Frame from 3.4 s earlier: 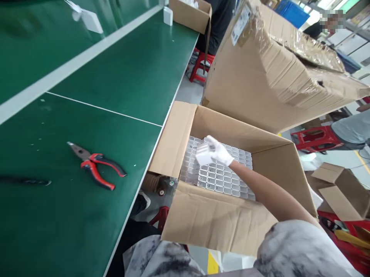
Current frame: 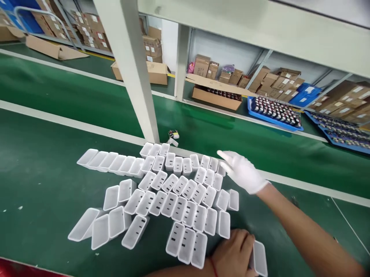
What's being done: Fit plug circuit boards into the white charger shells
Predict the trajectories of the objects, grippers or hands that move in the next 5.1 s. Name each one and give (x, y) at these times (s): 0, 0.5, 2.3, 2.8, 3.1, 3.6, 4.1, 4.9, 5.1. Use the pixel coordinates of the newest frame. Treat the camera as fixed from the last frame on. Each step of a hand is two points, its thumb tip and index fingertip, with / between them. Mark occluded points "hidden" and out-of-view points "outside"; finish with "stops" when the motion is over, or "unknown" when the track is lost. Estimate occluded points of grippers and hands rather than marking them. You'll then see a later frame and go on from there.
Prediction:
white charger shell: (259, 258) hidden (258, 258) (256, 256) (257, 256) (260, 260) (264, 259) (268, 269) (268, 273)
circuit board with white plug: (173, 136) (178, 138) (281, 256) (280, 254) (280, 255) (274, 254) (277, 255) (270, 258) (270, 262)
left hand: outside/(255, 238) (261, 250)/(259, 247) (251, 260)/(266, 240) (251, 260)/(265, 241) (253, 262)/(265, 241) (255, 261)/(264, 242) (260, 270)/(267, 245) (263, 266)/(269, 264) (260, 266)/(267, 259)
right hand: (222, 162)/(217, 153) (189, 141)/(177, 136) (274, 273)/(275, 227) (270, 272)/(298, 236) (272, 273)/(299, 238) outside/(288, 237) (269, 268)/(257, 238) (267, 269)/(250, 242) (267, 270)/(250, 243)

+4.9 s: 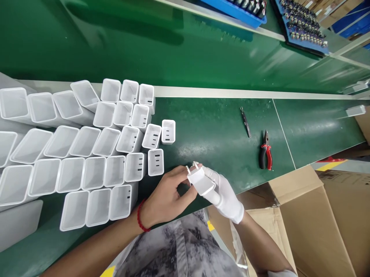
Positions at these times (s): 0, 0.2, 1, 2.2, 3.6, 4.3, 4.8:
white charger shell: (202, 185) (203, 188) (202, 189) (219, 168) (226, 144) (237, 149) (212, 104)
circuit board with white plug: (199, 179) (200, 184) (198, 185) (219, 150) (238, 136) (231, 132) (213, 92)
left hand: (197, 185)/(205, 179) (196, 185)/(204, 175) (195, 185)/(206, 170) (197, 182)/(201, 171) (195, 182)/(200, 171) (196, 184)/(201, 174) (194, 184)/(203, 178)
right hand: (198, 188)/(190, 169) (199, 188)/(190, 169) (206, 183)/(196, 163) (226, 162)/(206, 153) (229, 152)/(231, 139) (238, 138)/(231, 129) (207, 100)/(209, 87)

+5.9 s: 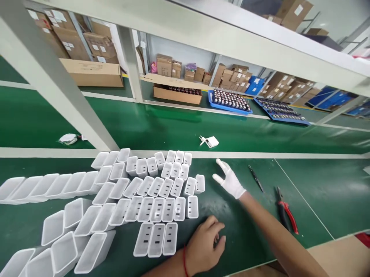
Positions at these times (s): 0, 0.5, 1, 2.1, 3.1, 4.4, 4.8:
white charger shell: (200, 183) (214, 192) (215, 223) (228, 233) (224, 229) (219, 232) (228, 229)
circuit board with white plug: (69, 139) (69, 139) (69, 139) (69, 139) (163, 136) (244, 226) (243, 216)
left hand: (222, 239)/(229, 230) (222, 224)/(216, 214) (210, 212)/(208, 205) (232, 256)/(226, 215) (226, 247)/(224, 214) (236, 246)/(225, 219) (232, 231)/(237, 221)
right hand: (213, 174)/(216, 159) (216, 203)/(217, 170) (225, 242)/(216, 198) (188, 153)/(184, 147) (163, 144)/(167, 130) (255, 239)/(243, 207) (255, 230)/(244, 203)

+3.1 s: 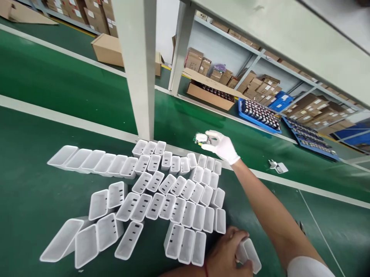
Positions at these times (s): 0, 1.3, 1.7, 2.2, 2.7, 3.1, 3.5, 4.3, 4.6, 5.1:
white charger shell: (249, 255) (242, 256) (257, 259) (239, 255) (237, 254) (237, 257) (237, 250) (247, 251) (248, 258) (244, 249)
circuit board with white plug: (201, 139) (296, 256) (293, 247) (280, 252) (272, 251) (271, 251) (256, 245) (261, 244) (259, 246) (250, 236)
left hand: (253, 276)/(251, 238) outside/(251, 244) (272, 266)/(268, 252) (255, 268)/(251, 238) (258, 273)/(250, 237) (252, 264)/(251, 237) (256, 261)/(246, 230) (252, 251)/(251, 231) (253, 251)/(258, 244) (251, 240)/(251, 234)
right hand: (200, 147)/(204, 133) outside/(287, 244) (298, 274)/(282, 237) (278, 275)/(277, 247) (271, 263)/(269, 258) (272, 263)/(264, 254) (284, 267)/(279, 237) (262, 254)/(247, 244) (260, 259)/(244, 241) (266, 257)/(259, 225)

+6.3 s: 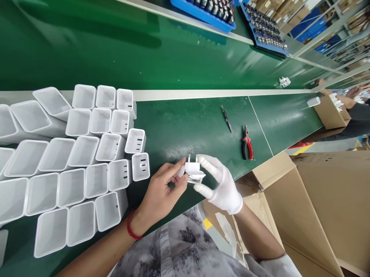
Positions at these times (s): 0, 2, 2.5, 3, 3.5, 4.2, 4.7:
white charger shell: (193, 175) (189, 37) stops
circuit board with white plug: (193, 169) (193, 6) stops
white charger shell: (140, 166) (140, 166) (146, 164) (172, 169) (172, 172) (182, 183) (177, 175)
circuit board with white plug: hidden (17, 82) (17, 82) (17, 82) (17, 82) (17, 82) (146, 68)
left hand: (186, 176)/(187, 159) (191, 187)/(189, 182) (187, 190)/(195, 179) (187, 189)/(172, 156) (182, 186)/(171, 158) (190, 203)/(184, 170) (185, 196)/(177, 160)
right hand: (194, 188)/(196, 160) (158, 101)/(159, 78) (153, 175)/(161, 176) (188, 175)/(186, 172) (178, 186)/(172, 190) (98, 79)/(81, 46) (112, 55)/(123, 30)

